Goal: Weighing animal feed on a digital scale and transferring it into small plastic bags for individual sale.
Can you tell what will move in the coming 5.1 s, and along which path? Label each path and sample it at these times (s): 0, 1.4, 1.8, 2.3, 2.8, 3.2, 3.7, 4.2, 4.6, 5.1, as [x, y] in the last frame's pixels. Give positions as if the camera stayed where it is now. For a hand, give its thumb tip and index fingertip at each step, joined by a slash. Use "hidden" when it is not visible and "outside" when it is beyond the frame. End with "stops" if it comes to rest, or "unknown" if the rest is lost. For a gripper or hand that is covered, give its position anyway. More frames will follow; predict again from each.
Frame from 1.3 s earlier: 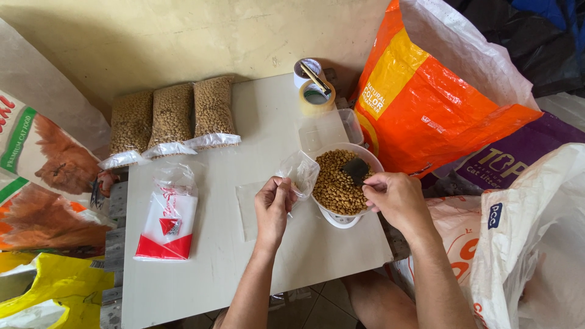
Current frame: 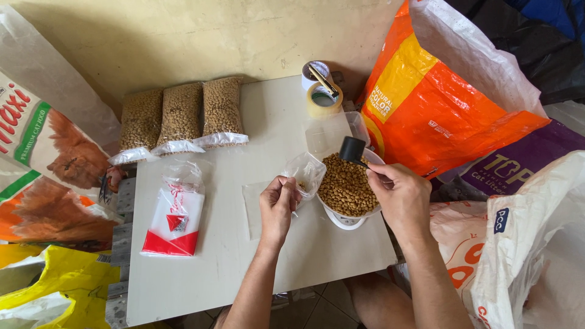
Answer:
black measuring scoop: [353, 151] [364, 169] [348, 153] [311, 157] [349, 156] [333, 198] [346, 177] [368, 170] [364, 174] [348, 156]
right hand: [372, 173]/[368, 169] [374, 183]/[374, 178] [365, 178]/[363, 170] [335, 183]/[330, 176] [367, 172]/[364, 170] [364, 201]/[361, 190] [377, 185]/[373, 174] [375, 194]/[374, 185] [375, 189]/[374, 185] [361, 179]/[361, 174]

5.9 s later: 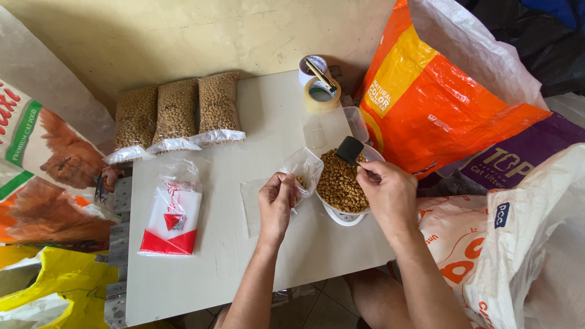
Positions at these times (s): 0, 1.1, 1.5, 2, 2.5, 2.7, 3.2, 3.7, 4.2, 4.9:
black measuring scoop: [350, 151] [349, 154] [372, 168] [352, 158] [315, 151] [324, 145] [340, 172] [335, 158] [359, 155] [358, 168]
right hand: [361, 168]/[361, 165] [374, 169]/[369, 158] [381, 186]/[379, 181] [376, 174]/[374, 168] [336, 176]/[334, 170] [345, 172]/[344, 167] [361, 189]/[358, 184] [359, 170]/[354, 160] [379, 173]/[376, 165] [372, 185]/[372, 179]

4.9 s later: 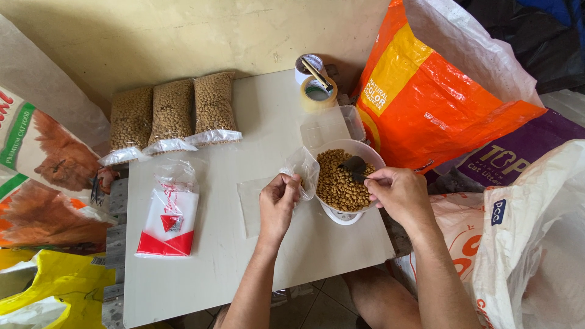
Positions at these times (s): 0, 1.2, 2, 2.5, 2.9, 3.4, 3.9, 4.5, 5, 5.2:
black measuring scoop: [355, 167] [309, 152] [333, 169] [353, 158] [353, 167] [341, 153] [315, 151] [363, 152] [373, 173] [364, 175]
right hand: [369, 185]/[368, 179] [328, 179]/[325, 173] [349, 185]/[346, 184] [366, 177]/[363, 172] [365, 177]/[365, 173] [360, 172]/[359, 167] [333, 178]/[331, 172] [379, 168]/[376, 162] [379, 189]/[378, 184] [369, 187]/[370, 185]

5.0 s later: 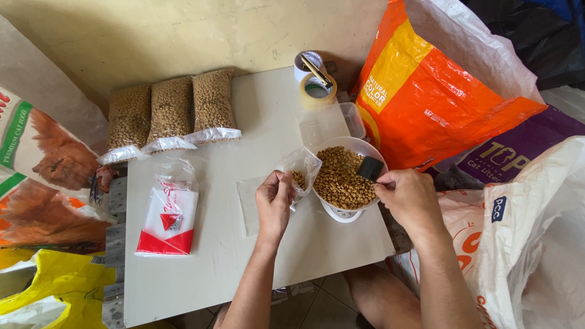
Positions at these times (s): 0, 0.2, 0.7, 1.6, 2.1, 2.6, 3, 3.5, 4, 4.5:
black measuring scoop: [371, 169] [363, 171] [339, 156] [310, 148] [327, 168] [359, 154] [333, 157] [357, 165] [348, 160] [321, 153]
right hand: [377, 184]/[376, 180] [368, 183]/[369, 180] [358, 171]/[356, 165] [333, 173]/[329, 169] [346, 186]/[344, 180] [359, 165]/[358, 164] [340, 177]/[338, 171] [365, 180]/[364, 176] [369, 170]/[367, 164] [339, 173]/[336, 166]

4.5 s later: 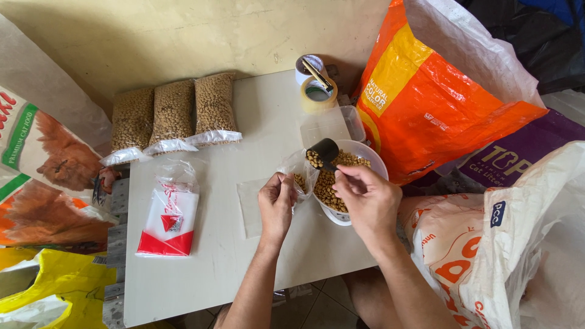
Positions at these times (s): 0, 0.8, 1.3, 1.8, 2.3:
black measuring scoop: [323, 154] [304, 154] [344, 157] [332, 157] [348, 157]
right hand: [340, 175]/[337, 167] [328, 178]/[325, 170] [351, 168]/[349, 164] [336, 173]/[334, 169] [365, 175]/[365, 168]

